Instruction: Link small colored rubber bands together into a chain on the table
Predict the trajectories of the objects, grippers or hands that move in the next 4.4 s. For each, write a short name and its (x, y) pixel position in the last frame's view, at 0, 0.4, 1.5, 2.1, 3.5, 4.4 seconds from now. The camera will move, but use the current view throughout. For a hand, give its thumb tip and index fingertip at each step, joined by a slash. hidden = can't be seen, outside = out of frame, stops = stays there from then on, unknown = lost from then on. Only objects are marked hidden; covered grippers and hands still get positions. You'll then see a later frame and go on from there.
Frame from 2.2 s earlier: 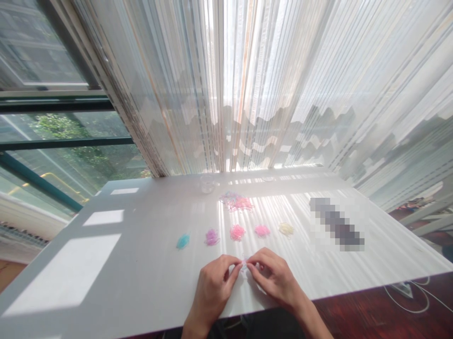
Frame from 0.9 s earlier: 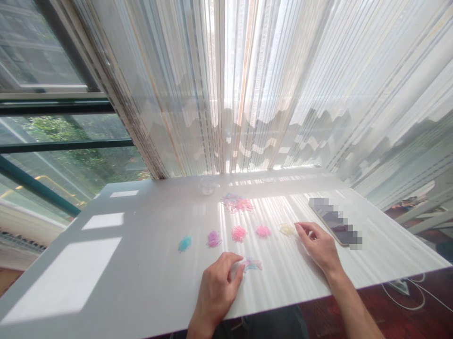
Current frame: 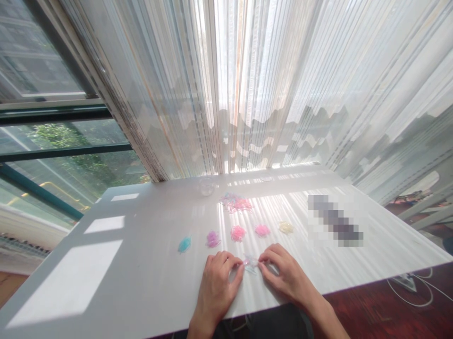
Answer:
multicolored rubber band chain: (251, 265) (250, 263) (247, 264) (248, 265) (243, 270) (244, 267)
left hand: (240, 265)/(242, 269) (241, 268)/(244, 262) (238, 263)/(240, 264) (243, 270)/(245, 265) (227, 256)/(228, 256) (169, 250)/(169, 250)
right hand: (263, 262)/(259, 266) (262, 261)/(259, 264) (258, 261)/(254, 263) (256, 265)/(251, 267) (252, 273)/(243, 268) (256, 267)/(249, 267)

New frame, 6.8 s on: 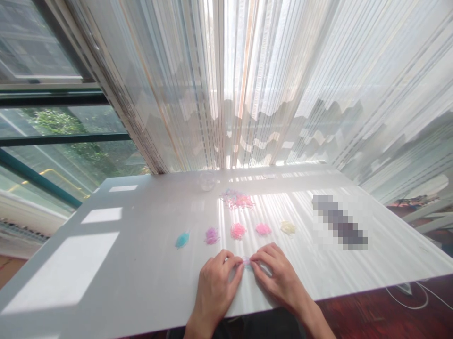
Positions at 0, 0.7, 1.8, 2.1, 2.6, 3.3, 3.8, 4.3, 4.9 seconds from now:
left hand: (240, 264)/(242, 266) (240, 267)/(244, 266) (240, 269)/(244, 270) (242, 270)/(246, 269) (240, 269)/(245, 270) (243, 270)/(247, 264) (241, 269)/(244, 271) (238, 266)/(241, 269) (241, 270)/(244, 257)
right hand: (255, 262)/(251, 265) (253, 267)/(249, 267) (255, 267)/(249, 268) (253, 268)/(247, 270) (254, 267)/(247, 269) (253, 267)/(248, 269) (254, 268)/(248, 270) (276, 248)/(274, 250) (271, 253)/(268, 256)

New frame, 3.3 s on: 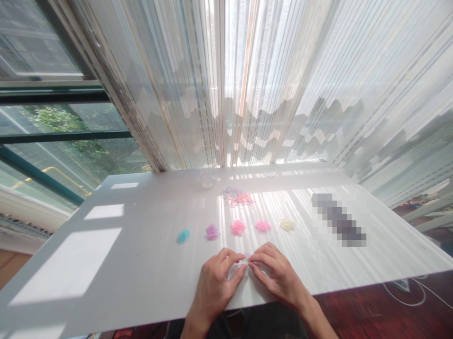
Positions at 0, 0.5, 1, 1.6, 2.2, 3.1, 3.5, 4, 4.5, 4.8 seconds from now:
teal rubber band: hidden hidden hidden hidden hidden hidden hidden (179, 241) (179, 240) (188, 243)
left hand: (242, 265)/(247, 259) (241, 264)/(244, 266) (238, 261)/(241, 264) (240, 265)/(244, 252) (238, 264)/(241, 263) (175, 248)/(176, 248) (173, 246)/(174, 245) (174, 246)/(177, 246) (175, 244)/(175, 240) (186, 249)/(188, 246)
right hand: (253, 263)/(247, 264) (253, 263)/(248, 265) (275, 244)/(273, 246) (270, 249)/(268, 252) (251, 261)/(247, 264) (254, 254)/(250, 259) (253, 254)/(250, 260) (253, 254)/(251, 261) (254, 255)/(251, 261) (257, 252)/(251, 253)

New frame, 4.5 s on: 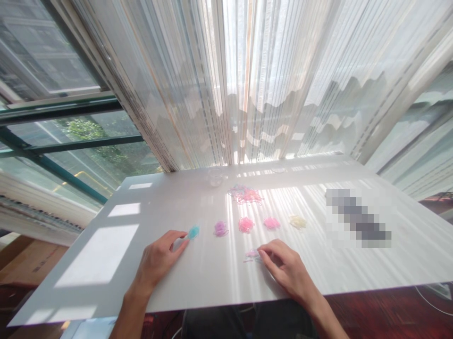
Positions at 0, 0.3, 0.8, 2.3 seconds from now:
teal rubber band: (190, 236) (197, 239) (252, 252) hidden
left hand: (186, 239)/(186, 236) (196, 245)/(197, 242) (250, 260)/(251, 253) (246, 257)/(249, 261)

